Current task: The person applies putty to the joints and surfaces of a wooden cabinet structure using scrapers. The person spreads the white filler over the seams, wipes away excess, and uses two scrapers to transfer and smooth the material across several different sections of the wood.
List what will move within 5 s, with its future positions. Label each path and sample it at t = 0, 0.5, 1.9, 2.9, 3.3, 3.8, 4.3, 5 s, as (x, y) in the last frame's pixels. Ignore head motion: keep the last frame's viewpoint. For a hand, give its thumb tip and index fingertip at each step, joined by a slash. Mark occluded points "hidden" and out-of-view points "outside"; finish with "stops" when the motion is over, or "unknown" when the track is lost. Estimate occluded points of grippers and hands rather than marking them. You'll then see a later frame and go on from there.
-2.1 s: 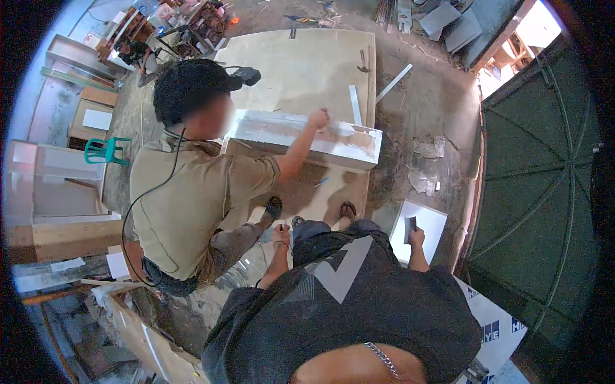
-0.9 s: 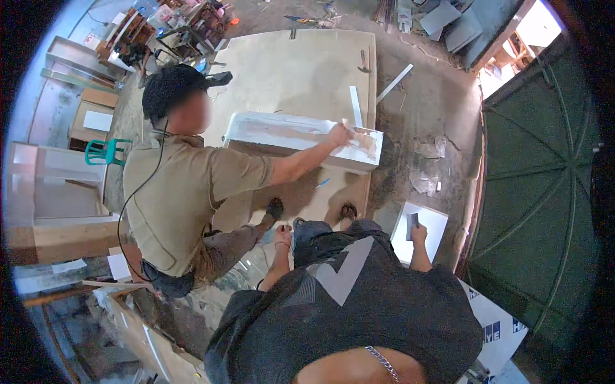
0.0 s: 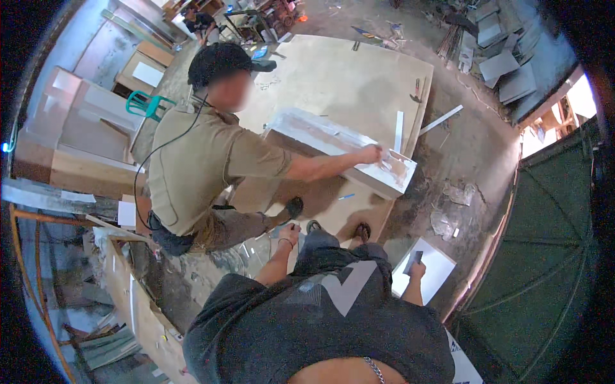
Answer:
left hand: (300, 223)/(295, 226) (303, 218)/(301, 220) (307, 233)/(301, 236) (306, 227)/(302, 230) (309, 231)/(305, 234) (310, 234)/(308, 236) (310, 230)/(307, 231) (307, 229)/(303, 231)

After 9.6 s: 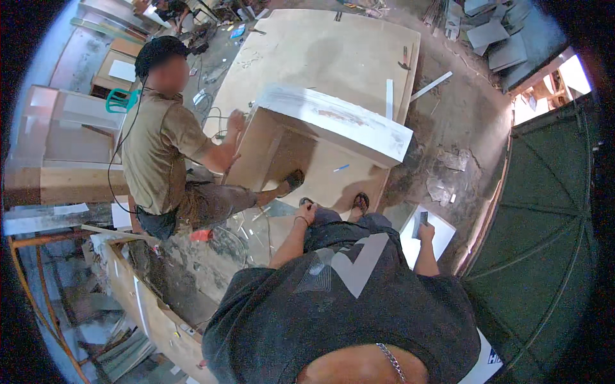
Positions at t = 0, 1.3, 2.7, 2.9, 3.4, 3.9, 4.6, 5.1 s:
metal scraper with a band of white putty: hidden hidden (333, 179) (330, 179) (329, 178) (330, 179) (327, 183) (316, 193)
metal scraper with one white-coated face: (420, 223) (419, 223) (421, 219) (418, 208) (403, 186) (402, 184) (423, 226) (419, 224)
left hand: (317, 202)/(313, 205) (317, 203)/(314, 205) (332, 185)/(330, 188) (328, 182)/(325, 184) (330, 184)/(327, 184) (329, 188)/(327, 186) (328, 189)/(327, 189) (320, 197)/(317, 200)
right hand: (421, 221)/(422, 220) (419, 222)/(420, 221) (421, 218)/(422, 218) (419, 209)/(421, 207) (404, 185)/(407, 184) (404, 186)/(407, 184) (423, 224)/(424, 222) (421, 223)/(421, 223)

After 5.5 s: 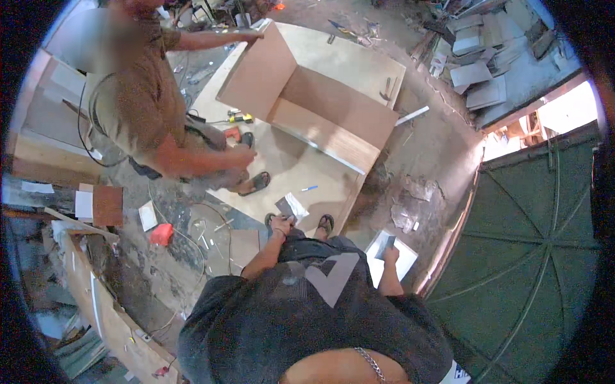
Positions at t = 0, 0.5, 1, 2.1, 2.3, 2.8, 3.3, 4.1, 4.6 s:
metal scraper with a band of white putty: (291, 207) (296, 199) (304, 196) (424, 182) (441, 178) (447, 178) (439, 123) (433, 103) (409, 102)
metal scraper with one white-coated face: (386, 246) (384, 253) (383, 276) (425, 221) (444, 226) (449, 250) (477, 146) (446, 102) (428, 92)
left hand: (293, 215)/(289, 216) (294, 208)/(291, 206) (292, 204)/(293, 202) (413, 181)/(410, 179) (435, 172)/(431, 167) (442, 171)/(440, 168) (436, 122)/(434, 121) (433, 104)/(429, 105) (409, 105)/(403, 105)
right hand: (388, 242)/(387, 244) (385, 251)/(386, 251) (379, 270)/(380, 270) (426, 234)/(432, 223) (442, 228)/(448, 221) (445, 247)/(448, 248) (477, 150)/(477, 147) (450, 103)/(446, 100) (431, 93)/(426, 89)

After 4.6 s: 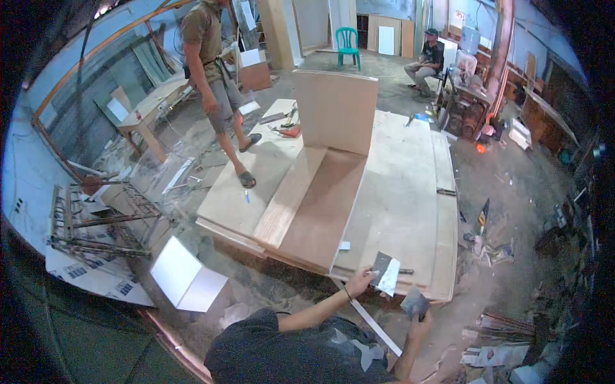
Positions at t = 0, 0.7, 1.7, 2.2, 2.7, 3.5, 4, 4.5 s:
metal scraper with a band of white putty: (384, 273) (351, 227) (392, 253) (276, 233) (266, 254) (270, 285) (268, 297) (272, 307)
metal scraper with one white-coated face: (415, 303) (390, 261) (383, 302) (357, 300) (340, 281) (336, 261) (346, 272) (343, 268)
left hand: (375, 270)/(377, 265) (339, 221)/(340, 223) (386, 251)/(381, 249) (268, 236)/(266, 232) (264, 261)/(257, 253) (263, 287)/(263, 288) (265, 306)/(259, 301) (273, 314)/(264, 309)
right hand: (413, 306)/(420, 301) (393, 273)/(398, 260) (394, 311)/(389, 299) (373, 309)/(367, 296) (346, 291)/(344, 278) (344, 268)/(339, 258) (357, 278)/(349, 272) (354, 272)/(342, 266)

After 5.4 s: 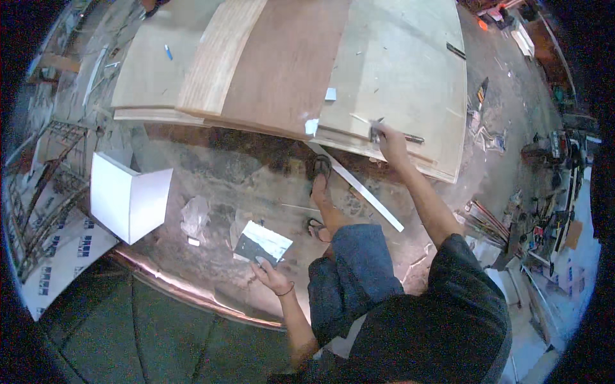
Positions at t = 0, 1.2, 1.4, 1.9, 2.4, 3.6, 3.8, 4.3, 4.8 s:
metal scraper with a band of white putty: (262, 245) (264, 84) (252, 88) (253, 83) (253, 86) (253, 83) (254, 83) (253, 83) (267, 77)
metal scraper with one white-coated face: (367, 123) (326, 86) (359, 78) (337, 85) (341, 76) (336, 76) (336, 82) (335, 72) (341, 102)
left hand: (261, 257)/(256, 253) (254, 90)/(257, 94) (243, 92)/(245, 94) (243, 87)/(249, 88) (242, 89)/(246, 90) (243, 86)/(247, 86) (244, 86)/(247, 86) (243, 86)/(248, 88) (256, 80)/(258, 81)
right hand: (381, 131)/(373, 120) (350, 95)/(336, 80) (370, 89)/(365, 79) (351, 96)/(343, 82) (353, 89)/(346, 69) (346, 86)/(343, 71) (351, 90)/(341, 75) (345, 83)/(340, 66) (341, 112)/(337, 103)

